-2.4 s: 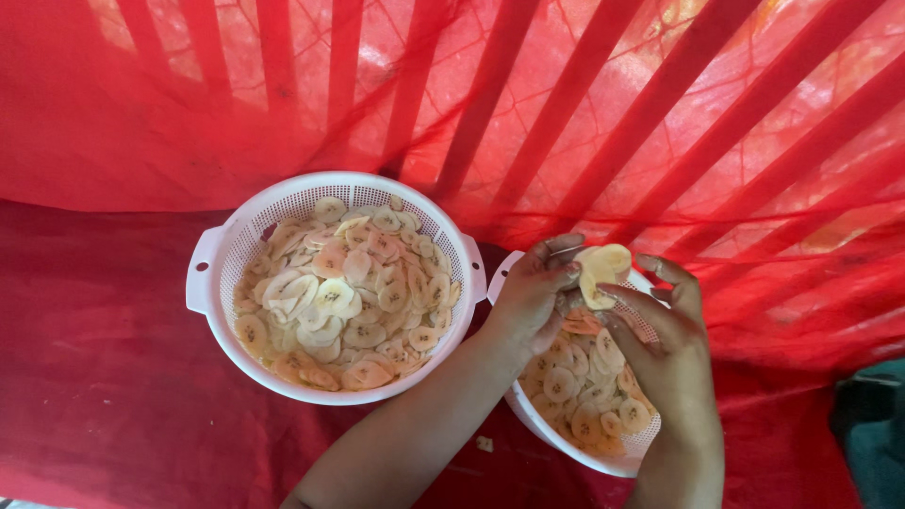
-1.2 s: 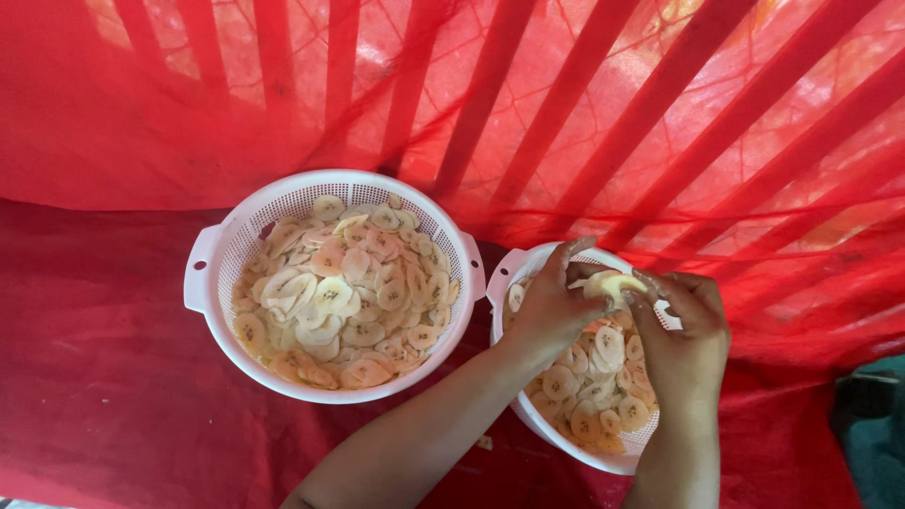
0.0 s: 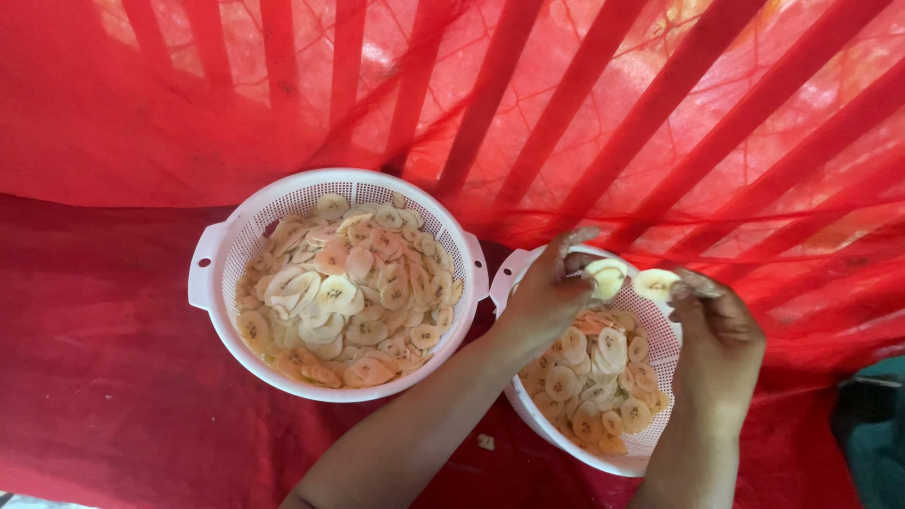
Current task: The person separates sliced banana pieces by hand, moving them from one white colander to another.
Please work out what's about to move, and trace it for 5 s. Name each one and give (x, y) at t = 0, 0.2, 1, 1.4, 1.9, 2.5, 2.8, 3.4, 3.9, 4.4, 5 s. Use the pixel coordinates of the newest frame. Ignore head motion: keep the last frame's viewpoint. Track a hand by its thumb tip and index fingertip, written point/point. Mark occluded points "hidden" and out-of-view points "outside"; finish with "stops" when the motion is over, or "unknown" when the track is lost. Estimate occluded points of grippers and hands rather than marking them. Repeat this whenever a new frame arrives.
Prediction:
small stack of banana slices: (605, 277) (596, 261) (579, 251) hidden hidden hidden hidden hidden hidden hidden hidden
handful of banana slices: hidden hidden hidden hidden hidden hidden (390, 234) (412, 211) (560, 261) (585, 279) (591, 270)
left hand: (591, 285)/(594, 233) (587, 271)/(581, 222) (569, 250)/(563, 207) (622, 302)/(626, 248) (385, 252)/(448, 202) (346, 261)/(401, 257) (352, 262)/(407, 267) (408, 204)/(436, 189) (551, 252)/(566, 227) (585, 281)/(594, 244) (576, 263)/(591, 238)
right hand: (682, 288)/(685, 273) (694, 285)/(693, 272) (656, 292)/(665, 277) (640, 305)/(641, 284) (666, 297)/(665, 286) (664, 300)/(664, 283) (664, 298)/(663, 282) (652, 303)/(650, 286) (626, 320)/(642, 284) (626, 304)/(631, 282) (681, 302)/(694, 290)

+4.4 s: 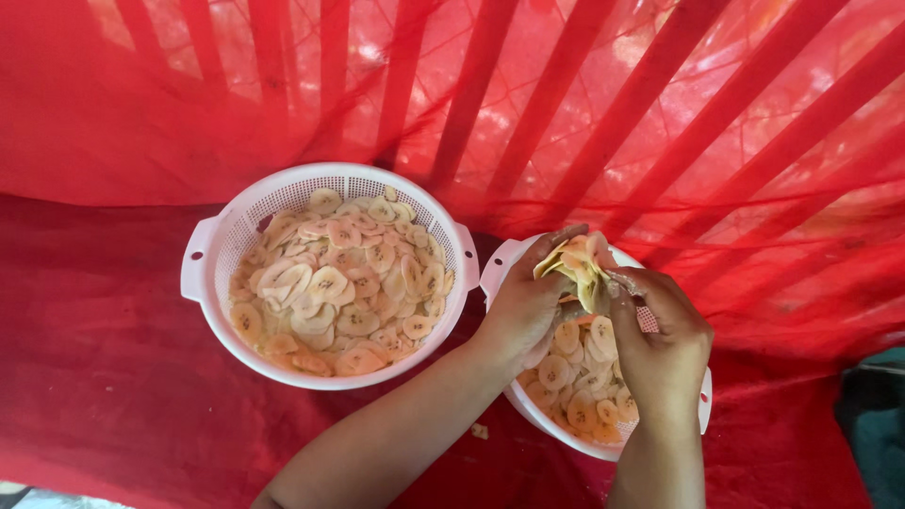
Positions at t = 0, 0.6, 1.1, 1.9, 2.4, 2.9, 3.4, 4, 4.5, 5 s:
handful of banana slices: (578, 266) (585, 257) (591, 276) (591, 283) (596, 284) (586, 265) (588, 265) (587, 260) (621, 297) (606, 275)
left hand: (578, 268)/(588, 231) (569, 250)/(585, 225) (592, 277)/(609, 250) (592, 278)/(613, 260) (585, 267)/(611, 260) (575, 255)/(598, 238) (583, 259)/(610, 250) (572, 251)/(596, 235) (608, 284)/(644, 287) (608, 295)/(633, 272)
right hand: (619, 291)/(623, 269) (675, 288)/(688, 276) (622, 300)/(628, 267) (626, 305)/(631, 266) (684, 292)/(690, 277) (601, 325)/(615, 275) (609, 323)/(617, 276) (644, 310)/(644, 290) (670, 285)/(675, 264) (627, 303)/(637, 265)

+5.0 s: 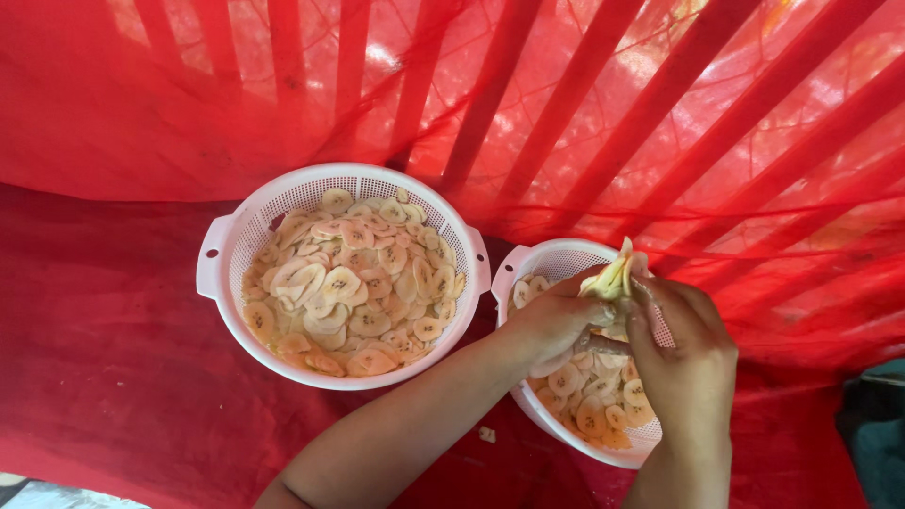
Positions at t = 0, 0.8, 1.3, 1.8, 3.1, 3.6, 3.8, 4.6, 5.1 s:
handful of banana slices: (612, 281) (614, 288) (599, 261) (602, 260) (615, 278) (604, 273) stops
left hand: (614, 301)/(638, 278) (603, 280)/(628, 273) (588, 254)/(610, 248) (595, 260)/(610, 248) (608, 280)/(632, 267) (582, 262)/(613, 259) (590, 267)/(611, 259) stops
right hand: (634, 309)/(645, 271) (690, 288)/(696, 268) (644, 339)/(653, 314) (643, 368)/(630, 345) (622, 306)/(638, 296) (706, 312)/(715, 307) (661, 312)/(671, 286) (690, 317)/(702, 312) (671, 316)/(673, 304)

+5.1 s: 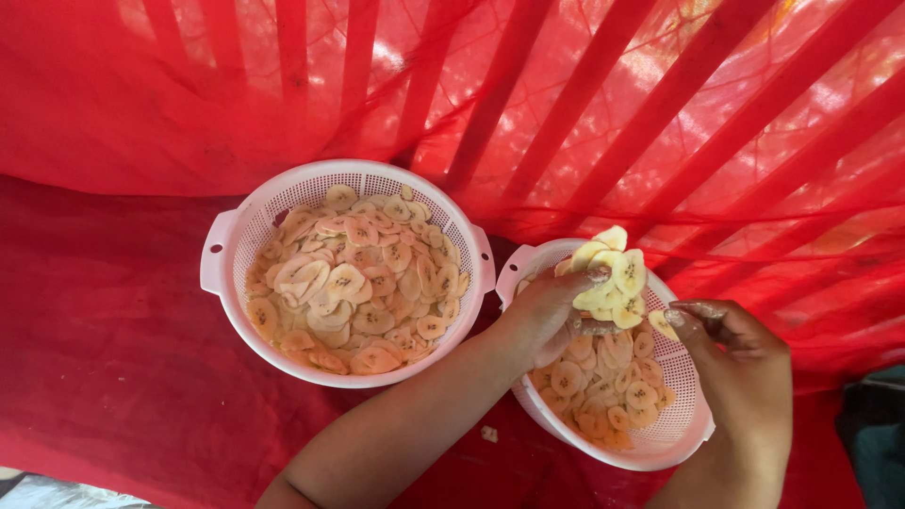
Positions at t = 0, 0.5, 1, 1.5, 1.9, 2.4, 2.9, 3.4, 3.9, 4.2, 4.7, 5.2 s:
handful of banana slices: (609, 277) (613, 285) (602, 275) (603, 277) (607, 280) (603, 270) (586, 253) (591, 259) (616, 292) (606, 284) (593, 262) (601, 268)
left hand: (603, 269)/(620, 263) (605, 273)/(620, 271) (590, 260)/(608, 261) (581, 254)/(615, 258) (587, 258)/(619, 262) (624, 292)/(623, 260) (607, 274)/(602, 247) (601, 271)/(601, 249) (621, 309)/(634, 290) (611, 296)/(618, 275) (599, 269)/(612, 250) (594, 257)/(628, 257)
right hand: (676, 318)/(679, 306) (636, 303)/(654, 272) (700, 306)/(715, 294) (651, 309)/(665, 278) (645, 313)/(658, 299) (670, 306)/(676, 298) (690, 308)/(696, 296) (700, 307)/(700, 302) (661, 305)/(667, 290) (700, 295)/(720, 292) (631, 309)/(643, 284) (627, 307)/(636, 299)

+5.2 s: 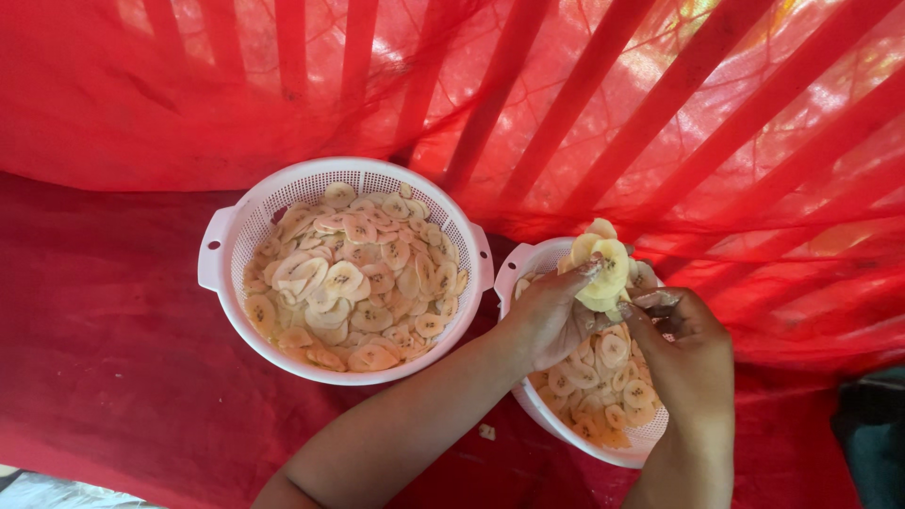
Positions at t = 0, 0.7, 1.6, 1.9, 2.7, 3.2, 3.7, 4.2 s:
handful of banana slices: (601, 269) (605, 280) (612, 294) (612, 294) (619, 300) (605, 289) (611, 294) (617, 314)
left hand: (594, 257)/(628, 258) (596, 267)/(626, 274) (607, 280)/(625, 312) (605, 284)/(634, 300) (608, 292)/(635, 305) (590, 266)/(623, 279) (594, 266)/(628, 280) (609, 301)/(634, 313)
right hand: (627, 307)/(636, 299) (611, 312)/(626, 268) (620, 302)/(630, 275) (639, 300)/(647, 275) (653, 300)/(663, 275) (621, 325)/(632, 285) (690, 298)/(695, 288) (649, 315)/(661, 276)

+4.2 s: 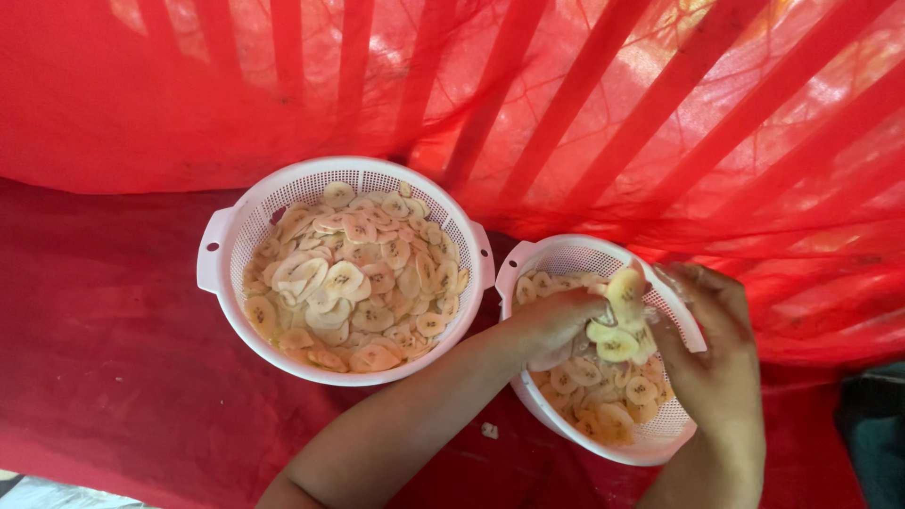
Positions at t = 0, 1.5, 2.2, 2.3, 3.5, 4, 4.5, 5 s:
handful of banana slices: (619, 312) (619, 307) (624, 323) (622, 320) (621, 308) (610, 287) (612, 284) (616, 294)
left hand: (611, 300)/(636, 312) (603, 275)/(637, 287) (621, 274)/(653, 305) (636, 299)/(652, 310) (620, 282)/(638, 290) (596, 255)/(635, 274) (596, 256)/(636, 275) (616, 277)/(644, 287)
right hand: (651, 314)/(664, 274) (720, 321)/(736, 303) (664, 306)/(664, 288) (676, 302)/(677, 284) (665, 298)/(674, 288) (605, 321)/(621, 276) (622, 328)/(632, 311) (635, 313)/(647, 282)

